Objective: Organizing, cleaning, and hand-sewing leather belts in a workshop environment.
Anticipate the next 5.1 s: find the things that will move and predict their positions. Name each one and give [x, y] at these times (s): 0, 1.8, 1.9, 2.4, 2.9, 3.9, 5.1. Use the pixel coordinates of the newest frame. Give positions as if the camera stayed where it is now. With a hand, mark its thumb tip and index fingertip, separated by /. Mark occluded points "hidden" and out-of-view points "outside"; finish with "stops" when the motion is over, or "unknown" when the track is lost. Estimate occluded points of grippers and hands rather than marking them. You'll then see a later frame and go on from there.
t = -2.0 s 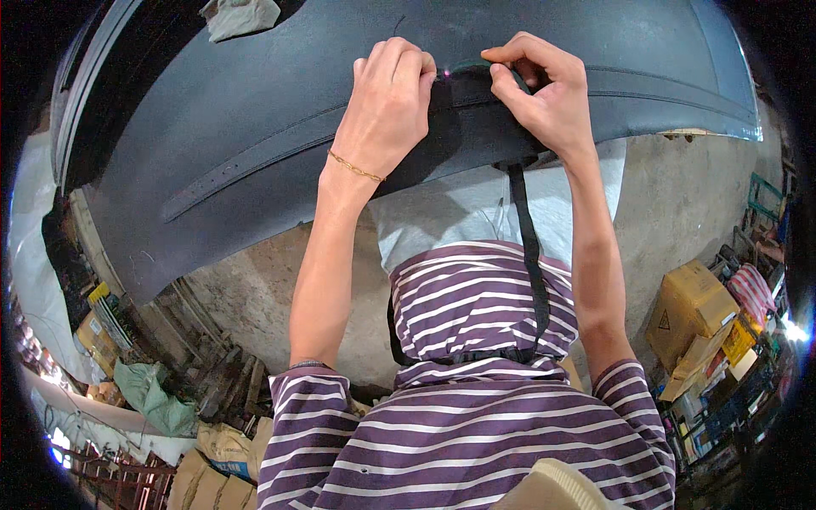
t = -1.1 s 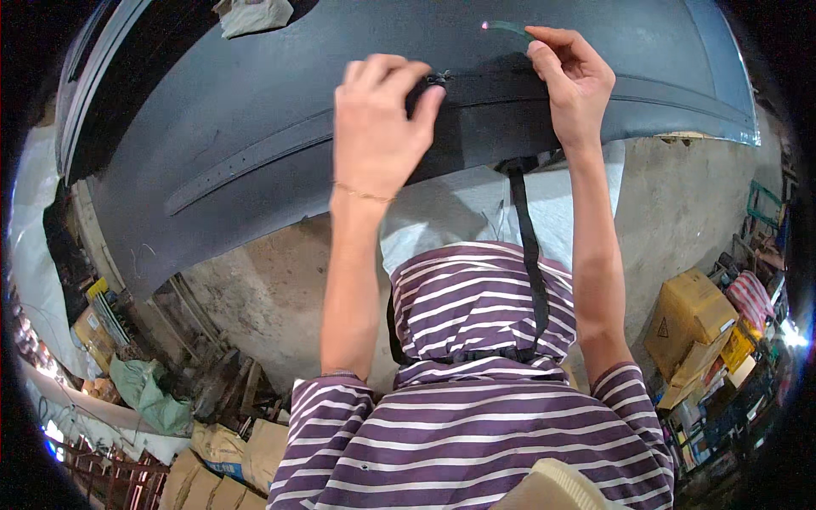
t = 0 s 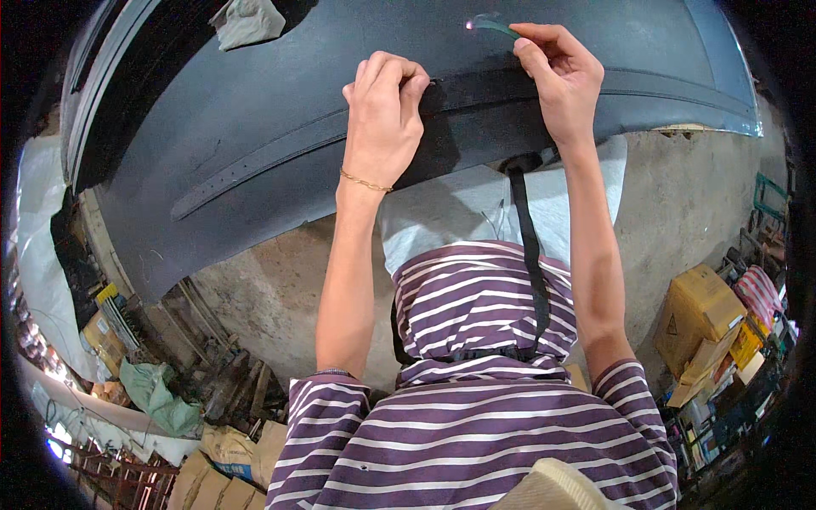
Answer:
black stitched leather belt: [453, 92] [442, 80] [442, 80] [446, 80] [441, 79] [438, 76] [486, 58]
curved green incense stick with glowing tip: [506, 29] [481, 42] [483, 39] [468, 69] [467, 83] [462, 82] [601, 9]
grey cloth rag: [247, 22] [247, 22] [247, 22] [247, 22] [247, 22] [247, 22] [424, 93]
left hand: [422, 79]/[419, 81] [420, 108]/[417, 97] [423, 109]/[418, 95] [426, 103]/[425, 95] [427, 104]/[422, 95] [423, 104]/[420, 97] [495, 136]/[474, 72]
right hand: [519, 41]/[511, 29] [495, 51]/[488, 38] [496, 51]/[489, 38] [483, 71]/[476, 60] [475, 87]/[473, 71] [473, 86]/[473, 72] [607, 21]/[602, 9]

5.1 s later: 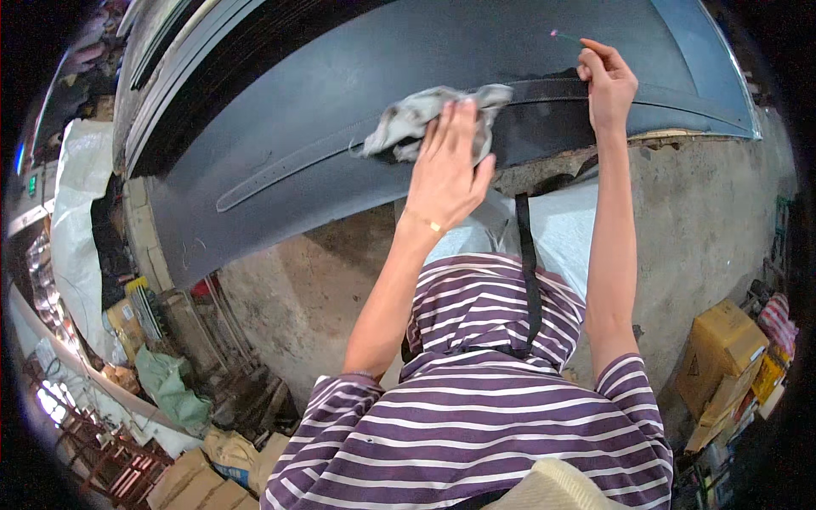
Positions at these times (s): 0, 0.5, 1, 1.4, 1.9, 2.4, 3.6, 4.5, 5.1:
black stitched leather belt: [431, 112] [431, 112] [431, 112] [431, 112] [431, 112] [431, 112] [439, 103] [447, 109] [447, 109]
curved green incense stick with glowing tip: [576, 40] [587, 40] [603, 135] [582, 133] [606, 133] [675, 214] [525, 43] [491, 36] [489, 39]
grey cloth rag: [427, 121] [269, 159] [303, 152] [319, 142] [382, 133] [665, 138] [377, 46] stops
left hand: [488, 157]/[469, 105] [308, 153]/[281, 139] [326, 147]/[299, 134] [312, 150]/[279, 145] [376, 144]/[350, 123] [637, 114]/[653, 101] [425, 113]/[420, 111] [415, 108]/[415, 101] [416, 98]/[409, 94]
right hand: [582, 49]/[578, 39] [596, 56]/[593, 42] [607, 141]/[613, 136] [578, 153]/[582, 141] [614, 140]/[620, 146] [672, 222]/[674, 217] [532, 61]/[530, 49] [499, 50]/[499, 38] [495, 52]/[494, 41]

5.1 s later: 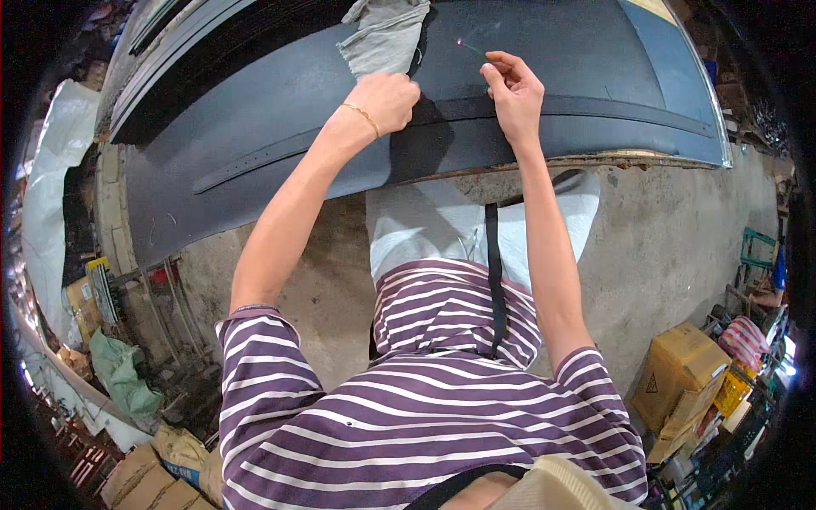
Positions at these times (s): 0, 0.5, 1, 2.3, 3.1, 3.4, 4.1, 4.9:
curved green incense stick with glowing tip: [482, 54] [481, 52] [482, 53] [481, 52] [483, 53] [494, 55] [509, 63] [505, 62]
left hand: [404, 99]/[399, 95] [392, 109]/[393, 99] [399, 99]/[393, 99] [401, 100]/[394, 100] [401, 102]/[396, 101] [396, 119]/[394, 109] [405, 111]/[403, 105] [396, 119]/[394, 107]
right hand: [486, 66]/[487, 56] [486, 64]/[486, 54] [487, 65]/[486, 54] [484, 64]/[484, 54] [488, 66]/[489, 55] [499, 71]/[502, 57] [514, 74]/[516, 60] [511, 74]/[513, 60]

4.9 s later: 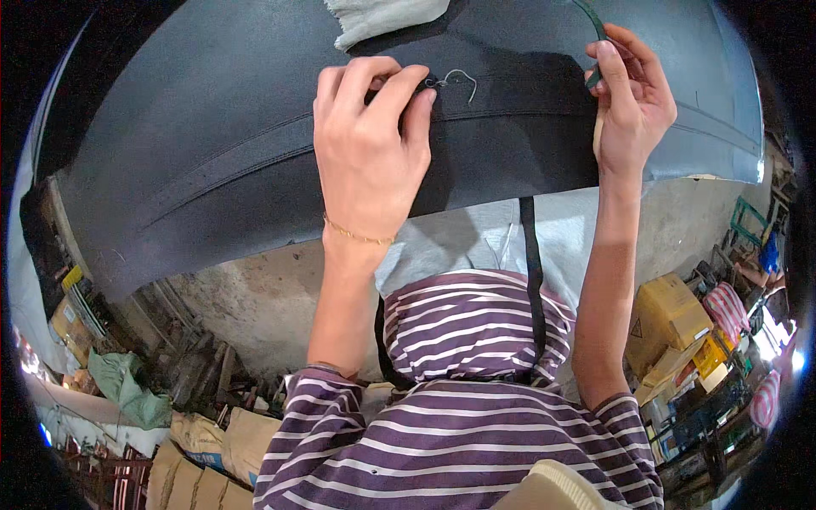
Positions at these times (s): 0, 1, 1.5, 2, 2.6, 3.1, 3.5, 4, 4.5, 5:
black stitched leather belt: [482, 97] [482, 97] [482, 97] [482, 97] [482, 97] [482, 97] [482, 97] [482, 97] [482, 97] [495, 79]
curved green incense stick with glowing tip: [599, 28] [495, 51] [462, 92] [463, 89] [538, 30] [530, 20] [522, 12] [518, 4] [555, 10] [707, 171]
left hand: [419, 93]/[416, 74] [406, 104]/[408, 90] [404, 112]/[404, 95] [387, 106]/[385, 99] [404, 96]/[403, 86] [394, 71]/[394, 66] [413, 65]/[406, 62] [411, 49]/[400, 47] [402, 44]/[393, 40] [338, 114]/[322, 92]
right hand: [608, 51]/[609, 29] [509, 66]/[510, 47] [485, 105]/[482, 91] [484, 103]/[482, 91] [551, 49]/[547, 31] [540, 34]/[533, 20] [534, 25]/[528, 12] [529, 15]/[521, 4] [569, 27]/[561, 11] [696, 177]/[698, 179]

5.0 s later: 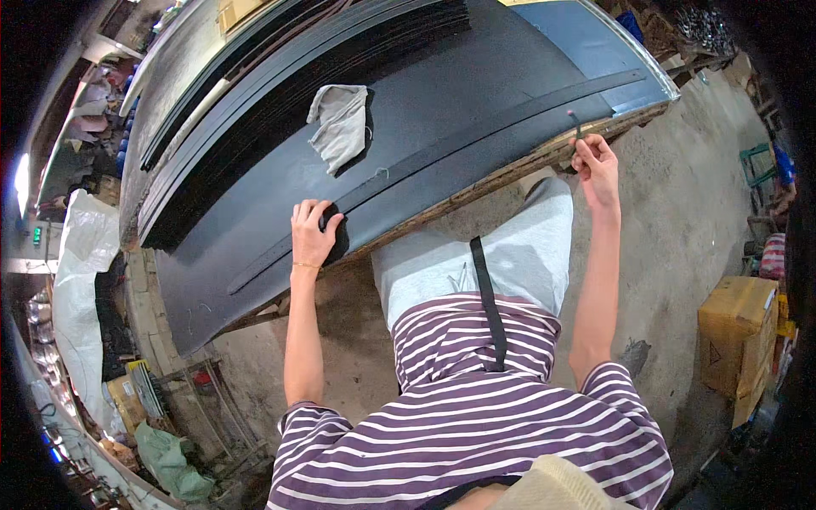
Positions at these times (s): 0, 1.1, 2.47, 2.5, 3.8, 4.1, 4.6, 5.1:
black stitched leather belt: [398, 170] [431, 149] [442, 106] [441, 104] [429, 105] stops
curved green incense stick with glowing tip: [579, 129] [616, 235] [392, 54] [390, 58] hidden hidden hidden [554, 27]
grey cloth rag: [339, 125] [559, 115] [332, 118] stops
left hand: [340, 215]/[330, 204] [559, 140]/[559, 125] [422, 104]/[418, 104] [422, 105]/[417, 105] [397, 107]/[397, 106] [398, 118]/[403, 108] [401, 121]/[399, 113] [405, 114]/[403, 111]
right hand: [575, 141]/[579, 141] [612, 241]/[617, 236] [421, 58]/[417, 52] [419, 61]/[415, 56] [381, 58]/[376, 59] [385, 52]/[380, 49] [382, 52]/[378, 48] [570, 26]/[570, 25]

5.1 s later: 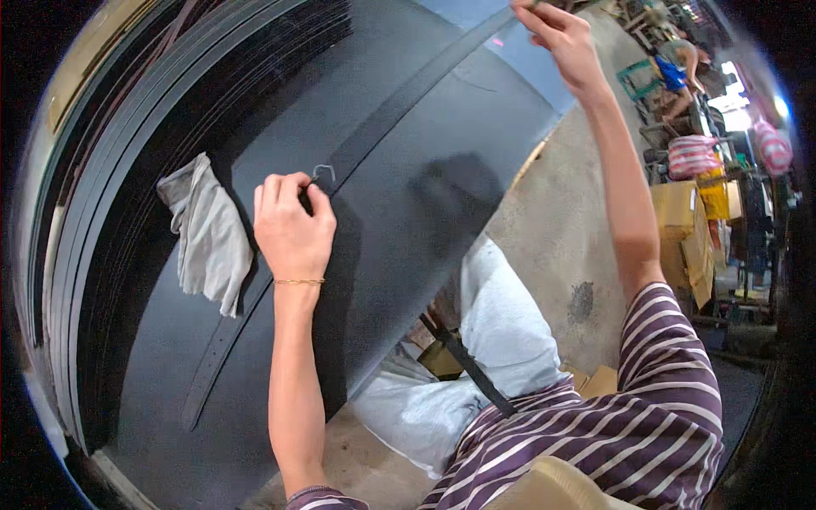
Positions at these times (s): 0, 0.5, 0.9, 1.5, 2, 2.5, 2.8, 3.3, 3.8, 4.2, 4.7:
black stitched leather belt: [342, 163] [342, 163] [342, 163] [276, 152] [279, 186] [268, 187] [245, 168] [265, 187] [280, 198] [280, 200] [284, 193]
curved green incense stick with glowing tip: [514, 20] [579, 98] [581, 98] [517, 100] hidden hidden hidden hidden hidden hidden hidden
left hand: [312, 185]/[307, 182] [311, 180]/[307, 181] [325, 184]/[309, 183] [258, 179]/[228, 159] [269, 206]/[249, 192] [252, 209]/[244, 191] [227, 192]/[223, 186] [240, 205]/[232, 197] [276, 217]/[241, 195] stops
right hand: [521, 15]/[517, 13] [571, 88]/[569, 78] [574, 89]/[571, 75] [234, 124]/[228, 117] [283, 167]/[275, 164] [281, 183]/[256, 178] [264, 151]/[251, 150] [260, 158]/[245, 160] [260, 172]/[246, 168] [260, 177]/[250, 172] [264, 165]/[257, 160]

